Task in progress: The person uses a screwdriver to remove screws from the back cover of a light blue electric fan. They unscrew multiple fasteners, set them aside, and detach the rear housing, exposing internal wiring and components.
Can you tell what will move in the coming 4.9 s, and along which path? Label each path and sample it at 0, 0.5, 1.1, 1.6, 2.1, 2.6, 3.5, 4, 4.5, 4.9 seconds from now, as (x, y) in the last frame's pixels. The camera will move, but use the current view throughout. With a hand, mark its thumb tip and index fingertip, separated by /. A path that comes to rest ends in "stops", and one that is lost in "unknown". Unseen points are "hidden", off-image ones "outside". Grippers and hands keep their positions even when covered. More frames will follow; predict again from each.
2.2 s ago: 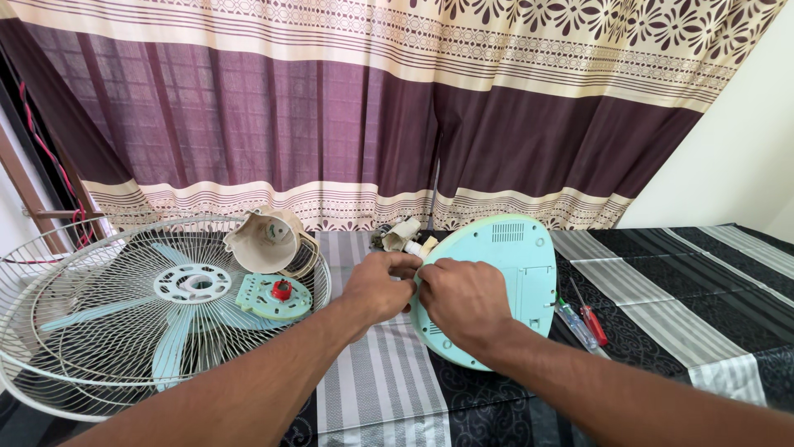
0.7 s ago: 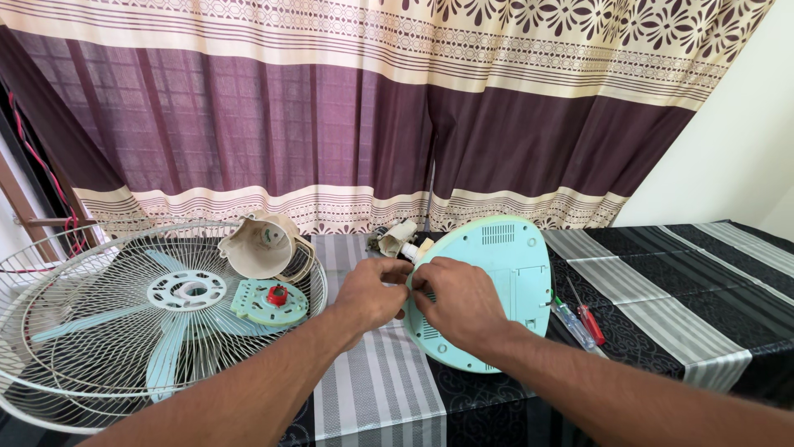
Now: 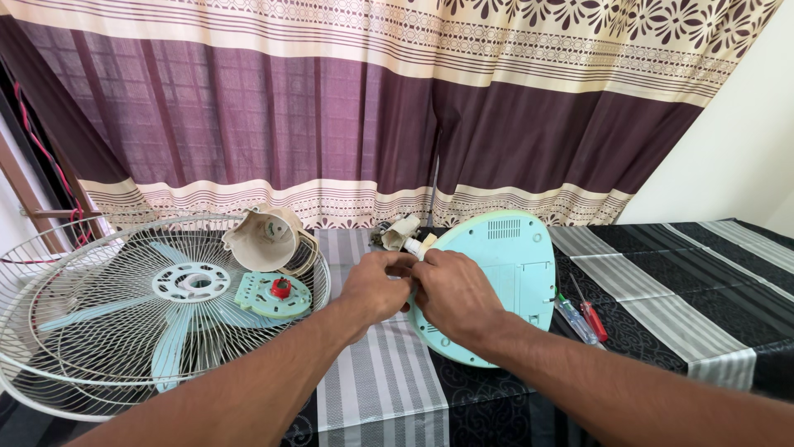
small metal screw: hidden hidden hidden (469, 264) (505, 262) (581, 262) (689, 274) (654, 258) (594, 248) (567, 258)
left hand: (410, 283)/(418, 267) (412, 281)/(415, 268) (407, 286)/(411, 262) (451, 274)/(451, 273) (494, 267)/(493, 272) (559, 266)/(555, 268) (669, 285)/(650, 272) (645, 279)/(620, 260) (597, 266)/(571, 253) (574, 273)/(547, 264)
right hand: (423, 293)/(424, 287) (419, 288)/(413, 281) (418, 284)/(416, 270) (473, 268)/(472, 256) (504, 270)/(506, 255) (572, 272)/(569, 257) (669, 275)/(656, 275) (640, 265)/(630, 260) (598, 264)/(581, 256) (570, 268)/(554, 264)

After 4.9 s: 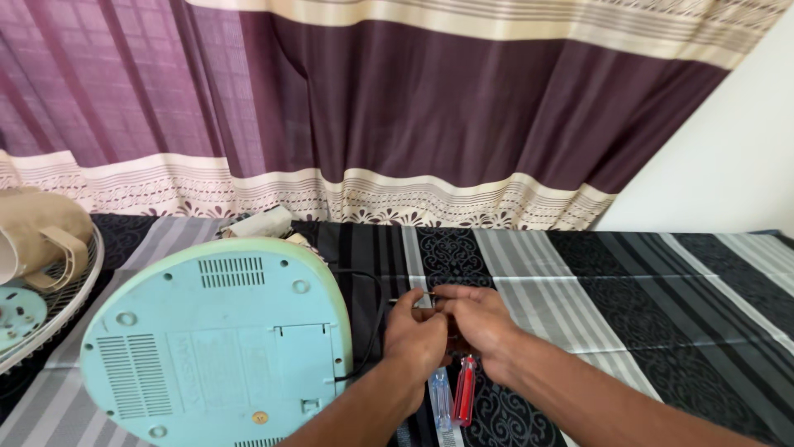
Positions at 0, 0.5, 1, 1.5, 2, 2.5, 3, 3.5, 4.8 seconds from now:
red-handled screwdriver: (465, 379) (465, 379) (465, 379) (465, 379) (465, 379) (465, 379) (460, 379) (473, 378) (493, 321)
small metal screw: (432, 294) (419, 298) (420, 299) (420, 300) (412, 306) (404, 312) (404, 312) (404, 312) hidden
left hand: (442, 317)/(422, 292) (432, 316)/(414, 298) (434, 318)/(409, 300) (434, 324)/(409, 299) (445, 319)/(430, 300) (463, 327)/(462, 360) (462, 328)/(463, 364) (470, 333)/(473, 360) (493, 338)/(484, 292)
right hand: (445, 306)/(434, 292) (432, 307)/(420, 300) (430, 310)/(419, 303) (431, 308)/(422, 301) (453, 305)/(447, 297) (488, 343)/(482, 354) (465, 365)/(464, 375) (463, 377)/(482, 364) (491, 364)/(499, 319)

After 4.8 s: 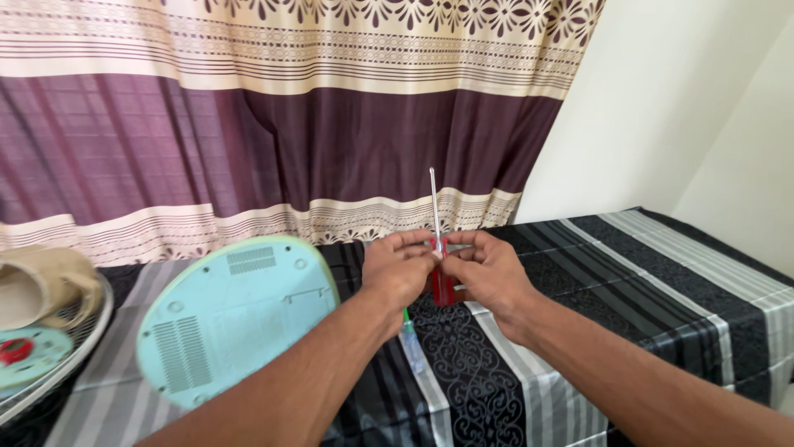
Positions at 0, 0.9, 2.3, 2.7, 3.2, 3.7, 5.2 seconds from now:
light blue fan base: (236, 319) (236, 319) (291, 320) (300, 315) (307, 316) (309, 311) (314, 303)
red-handled screwdriver: (439, 246) (317, 255) (322, 248) (342, 243) (283, 239) (287, 240) (317, 217)
left hand: (440, 254)/(432, 235) (287, 270)/(294, 252) (213, 285)/(213, 253) (222, 296)/(235, 241) (240, 288)/(236, 250) (228, 289)/(234, 250) (216, 276)/(216, 249)
right hand: (439, 260)/(442, 245) (319, 270)/(310, 275) (303, 265)/(316, 270) (326, 265)/(341, 264) (265, 262)/(283, 264) (269, 262)/(290, 270) (303, 250)/(322, 218)

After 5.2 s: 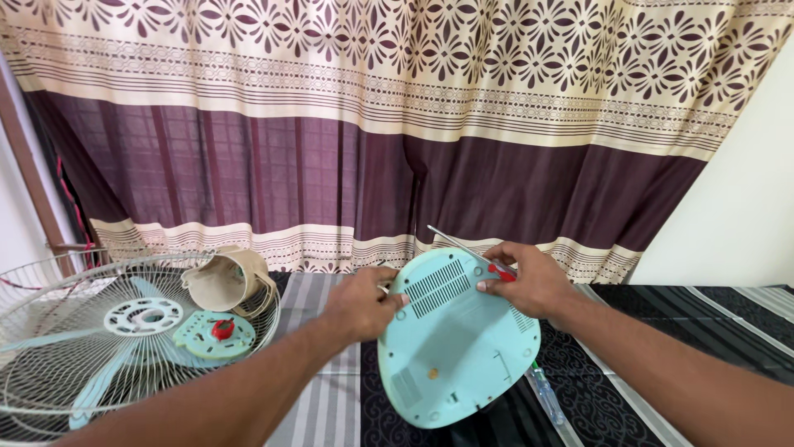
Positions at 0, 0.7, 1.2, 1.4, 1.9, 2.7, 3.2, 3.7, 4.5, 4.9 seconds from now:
light blue fan base: (457, 338) (445, 341) (437, 340) (435, 342) stops
red-handled screwdriver: (484, 260) (496, 279) (489, 285) (480, 287) (458, 314) (447, 317) (449, 316) (443, 310) (461, 323) (449, 315)
left hand: (408, 300)/(400, 276) (416, 294)/(414, 273) (410, 299)/(409, 273) (412, 299)/(409, 272) (420, 290)/(413, 271) (425, 291)/(426, 269) (430, 293)/(423, 279) (434, 296)/(426, 282) (433, 293)/(425, 277) (433, 291)/(424, 276)
right hand: (478, 288)/(487, 262) (490, 305)/(508, 286) (499, 304)/(502, 290) (486, 303)/(491, 295) (462, 327)/(460, 309) (459, 333)/(453, 317) (450, 303)/(445, 313) (449, 325)/(450, 307) (460, 307)/(451, 327) (455, 310)/(432, 329)

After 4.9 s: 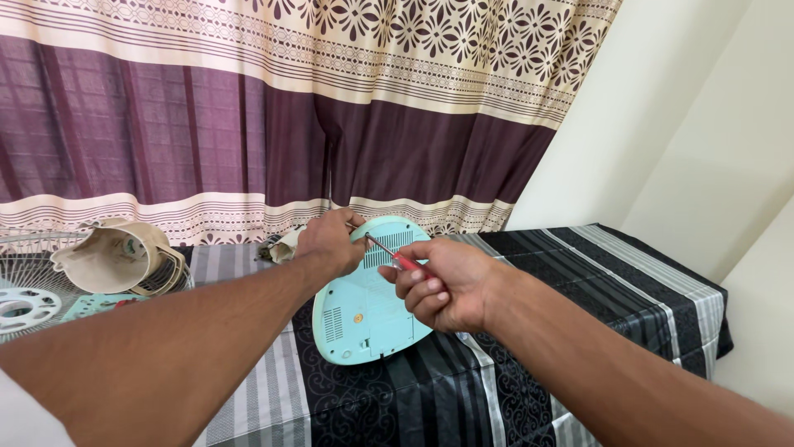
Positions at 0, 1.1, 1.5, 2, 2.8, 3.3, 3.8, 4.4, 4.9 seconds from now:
right hand: (403, 254)/(386, 271) (400, 272)/(425, 268) (418, 247)/(384, 271) (402, 260)/(427, 284) (422, 254)/(396, 278) (408, 265)/(420, 287) (412, 269)/(420, 264) (418, 261)/(395, 282) (419, 274)/(417, 257)

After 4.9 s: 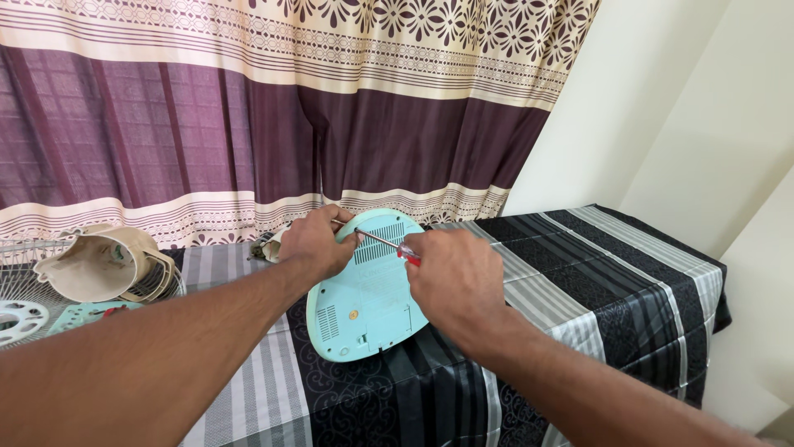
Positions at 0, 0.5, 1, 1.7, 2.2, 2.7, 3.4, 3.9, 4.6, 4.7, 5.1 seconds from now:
red-handled screwdriver: (399, 248) (396, 263) (397, 254) (402, 259) (394, 252) (403, 248) (406, 256) (403, 247) (404, 264) (403, 263) (408, 248)
right hand: (409, 263)/(406, 247) (407, 257)/(375, 278) (396, 261)/(409, 282) (417, 246)/(391, 273) (404, 257)/(402, 275) (418, 264)/(413, 241) (416, 254)/(411, 273) (421, 258)/(407, 246) (409, 257)/(399, 272) (413, 258)/(407, 273) (426, 258)/(410, 234)

